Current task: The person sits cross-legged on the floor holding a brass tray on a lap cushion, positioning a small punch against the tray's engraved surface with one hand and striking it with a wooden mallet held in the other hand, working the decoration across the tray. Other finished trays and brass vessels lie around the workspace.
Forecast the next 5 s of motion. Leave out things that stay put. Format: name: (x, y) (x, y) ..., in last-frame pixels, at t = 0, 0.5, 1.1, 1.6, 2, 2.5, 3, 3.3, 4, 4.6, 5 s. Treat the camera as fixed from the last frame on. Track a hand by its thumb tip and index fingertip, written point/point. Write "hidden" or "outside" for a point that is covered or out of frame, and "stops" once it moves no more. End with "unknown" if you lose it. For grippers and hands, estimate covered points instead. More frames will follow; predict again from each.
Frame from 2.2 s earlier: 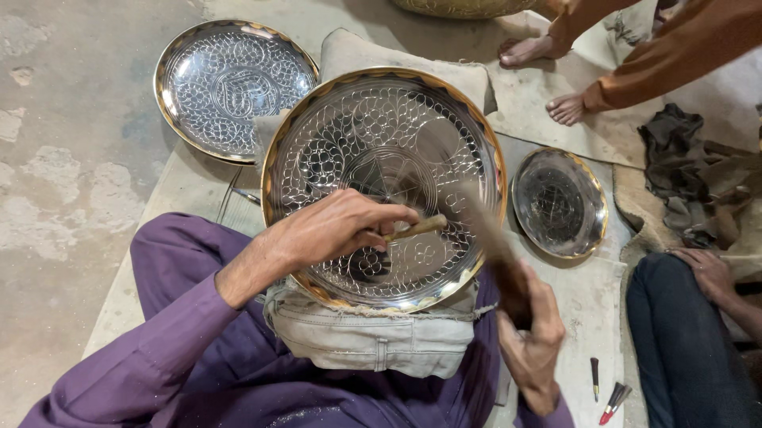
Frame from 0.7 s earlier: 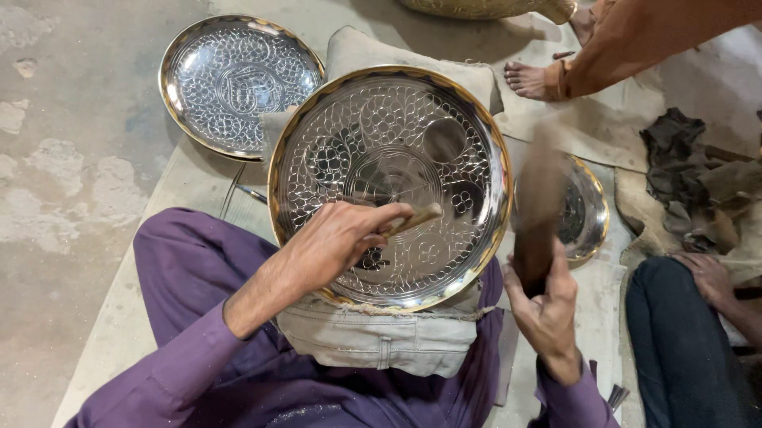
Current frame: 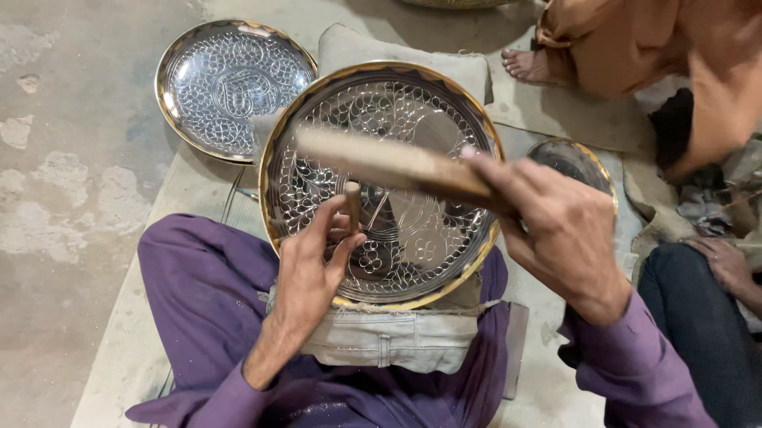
wooden mallet stick: (423, 170) (432, 179) (425, 145) (551, 227) (537, 325) (540, 236) (478, 230) (478, 209) (465, 191) (459, 132) (400, 187)
small engraving punch: (354, 210) (337, 220) (365, 211) (409, 238) (418, 262) (399, 207) (401, 222) (405, 217) (396, 217) (362, 214) (339, 228)
left hand: (360, 237)/(349, 197) (354, 235)/(330, 210) (364, 241)/(359, 199) (376, 258)/(409, 222) (374, 254)/(418, 241) (380, 236)/(402, 195) (382, 246)/(409, 200) (376, 244)/(406, 199) (377, 245)/(394, 196) (365, 240)/(355, 198) (358, 242)/(332, 217)
right hand: (495, 206)/(466, 147) (477, 173)/(412, 136) (495, 199)/(464, 137) (510, 285)/(523, 245) (501, 323)/(520, 300) (521, 303)/(559, 260) (522, 288)/(528, 229) (520, 271)/(528, 216) (520, 244)/(511, 192) (506, 203)/(493, 142) (457, 176)/(403, 146)

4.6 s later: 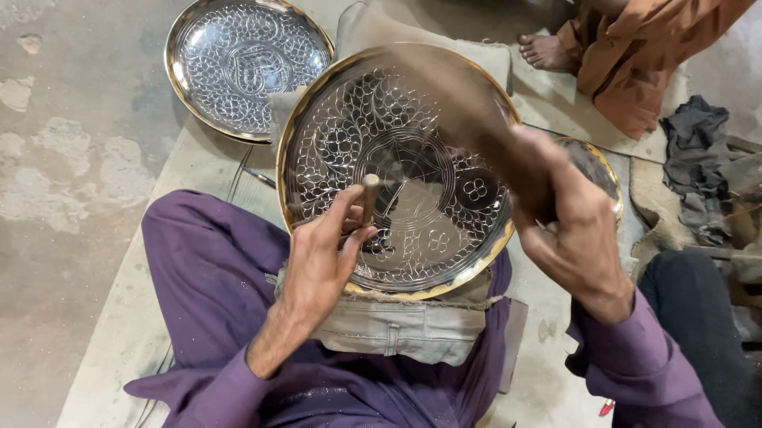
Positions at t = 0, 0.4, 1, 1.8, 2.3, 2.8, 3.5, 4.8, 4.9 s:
wooden mallet stick: (476, 125) (411, 177) (400, 175) (397, 163) (459, 184) (536, 304) (538, 252) (435, 177) (416, 161)
small engraving punch: (369, 202) (345, 214) (336, 218) (347, 210) (401, 214) (426, 247) (387, 200) (367, 205) (362, 210)
left hand: (370, 229)/(363, 185) (363, 230)/(338, 204) (363, 230)/(331, 206) (369, 234)/(342, 200) (385, 246)/(396, 204) (388, 251)/(426, 230) (380, 233)/(390, 181) (367, 238)/(358, 191) (367, 239)/(355, 193)
right hand: (517, 200)/(511, 137) (470, 170)/(419, 135) (454, 167)/(401, 134) (470, 176)/(430, 131) (524, 242)/(519, 189) (511, 321)/(527, 293) (513, 304)/(539, 274) (496, 205)/(466, 147) (498, 206)/(465, 150)

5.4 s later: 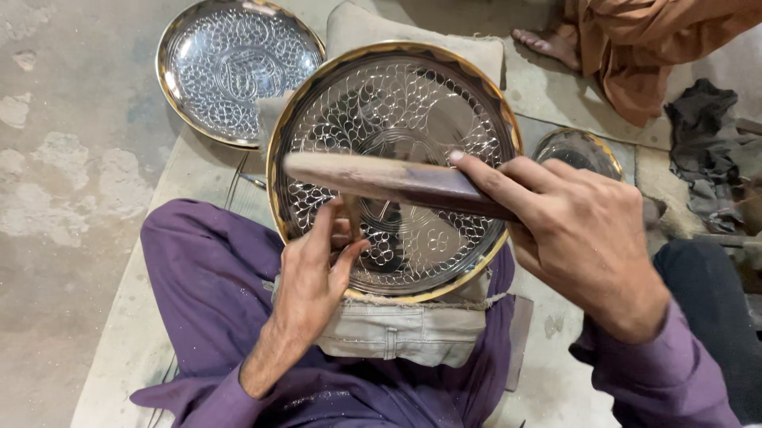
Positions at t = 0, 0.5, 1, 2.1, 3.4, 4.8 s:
wooden mallet stick: (441, 188) (567, 218) (522, 283) (483, 280) (441, 200) (565, 268)
small engraving punch: (354, 218) (335, 184) (415, 241) (409, 228) (377, 215) (371, 202)
left hand: (364, 242)/(345, 198) (350, 218)/(332, 170) (383, 256)/(417, 225) (381, 251)/(407, 218) (374, 249)/(370, 202) (366, 242)/(371, 191)
right hand: (491, 206)/(459, 145) (500, 303)/(557, 250) (465, 357)/(508, 317) (480, 361)/(512, 323) (498, 265)/(502, 217) (533, 352)/(573, 323)

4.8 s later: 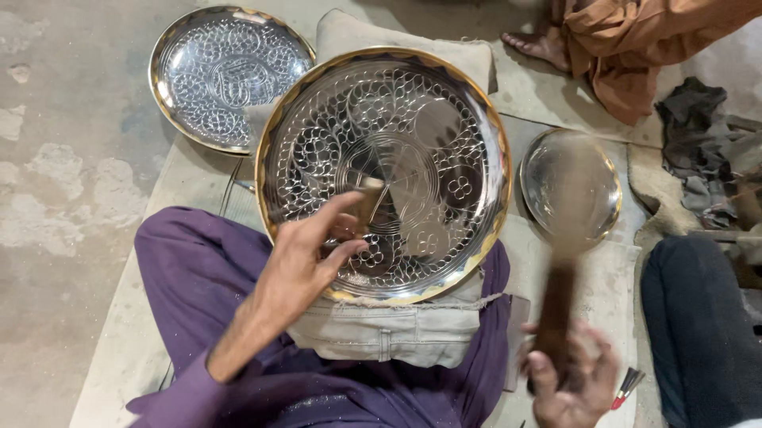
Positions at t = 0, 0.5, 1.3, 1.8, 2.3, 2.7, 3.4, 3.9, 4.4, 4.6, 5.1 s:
wooden mallet stick: (562, 267) (498, 142) (426, 178) (452, 193) (510, 252) (538, 314) (487, 273) (467, 144) (423, 157) (448, 182) (536, 233)
small engraving punch: (367, 206) (354, 214) (350, 220) (352, 230) (418, 255) (420, 269) (397, 228) (352, 223) (356, 226) (376, 225) (409, 242)
left hand: (363, 245)/(366, 194) (361, 243)/(347, 197) (356, 244)/(341, 207) (357, 244)/(346, 213) (384, 271)/(418, 240) (383, 272)/(423, 254) (371, 258)/(395, 218) (364, 250)/(344, 211) (370, 253)/(351, 214) (376, 256)/(374, 210) (373, 270)/(408, 224)
right hand: (533, 352)/(572, 322) (516, 223)/(540, 165) (474, 192)/(439, 138) (489, 201)/(457, 156) (511, 301)/(523, 277) (501, 332)/(513, 311) (514, 326)/(520, 286) (517, 221)/(508, 147) (492, 206)/(463, 142) (496, 225)/(473, 161) (513, 290)/(530, 237)

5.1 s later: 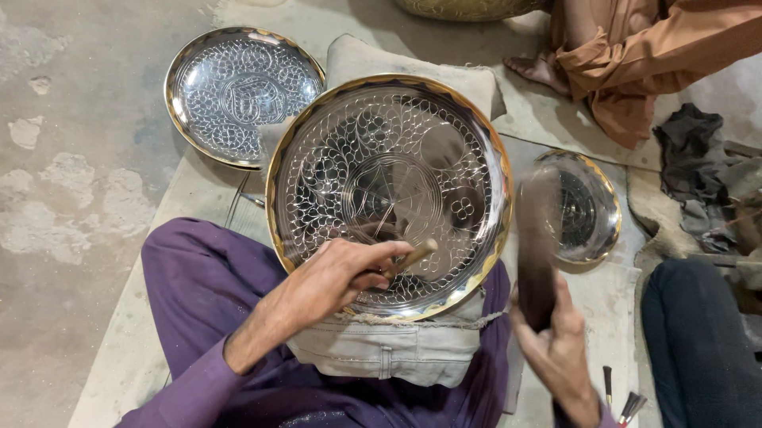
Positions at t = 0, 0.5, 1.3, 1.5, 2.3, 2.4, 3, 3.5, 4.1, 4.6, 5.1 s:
wooden mallet stick: (537, 252) (519, 299) (419, 195) (464, 204) (486, 243) (496, 264) (514, 320) (527, 291) (486, 217) (475, 218) (475, 227)
small engraving punch: (411, 258) (373, 235) (343, 247) (342, 247) (408, 262) (420, 271) (426, 291) (415, 267) (360, 247) (357, 256) (380, 259)
left hand: (374, 286)/(410, 240) (361, 272)/(377, 224) (357, 269)/(338, 242) (358, 270)/(337, 248) (394, 280)/(417, 245) (390, 287)/(423, 254) (387, 293)/(424, 275) (378, 288)/(413, 247) (372, 275)/(358, 234) (374, 277)/(352, 237) (382, 287)/(371, 243)
right hand: (514, 309)/(531, 256) (519, 348)/(533, 299) (480, 205)/(443, 157) (481, 201)/(440, 169) (513, 307)/(526, 246) (511, 321)/(527, 265) (508, 344)/(534, 315) (516, 322)/(533, 289) (522, 272)/(519, 212) (510, 221)/(471, 175) (522, 237)/(497, 195)

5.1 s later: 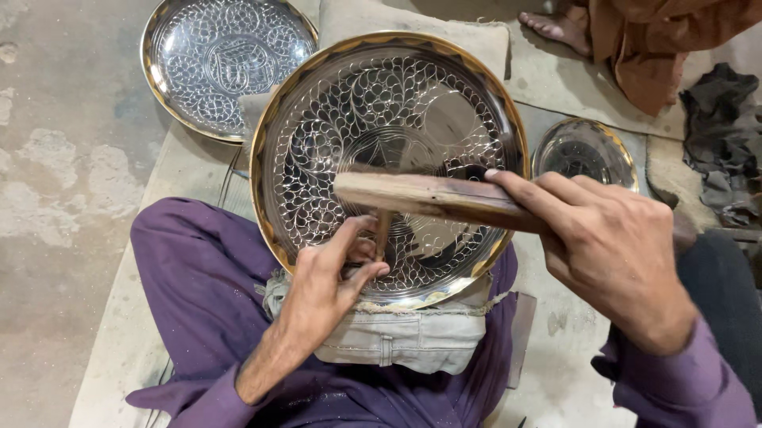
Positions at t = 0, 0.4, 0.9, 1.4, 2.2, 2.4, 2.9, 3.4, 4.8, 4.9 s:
wooden mallet stick: (482, 203) (497, 190) (477, 228) (544, 256) (573, 347) (554, 374) (555, 379) (565, 272) (561, 178) (456, 217)
small engraving punch: (382, 238) (384, 232) (396, 239) (413, 249) (429, 284) (430, 293) (417, 232) (423, 246) (407, 235) (401, 233)
left hand: (384, 266)/(372, 220) (380, 263)/(379, 215) (388, 270)/(393, 221) (392, 279)/(417, 231) (387, 282)/(428, 271) (385, 283)/(432, 278) (391, 256)/(422, 221) (399, 270)/(432, 231) (385, 263)/(401, 217) (381, 262)/(392, 214)
right hand: (531, 214)/(507, 169) (561, 244)/(547, 178) (541, 267)/(528, 211) (542, 304)/(570, 261) (502, 360)/(527, 339) (493, 374)/(528, 354) (511, 383)/(543, 363) (516, 334)/(529, 323) (511, 279)/(530, 238) (515, 282)/(518, 233)

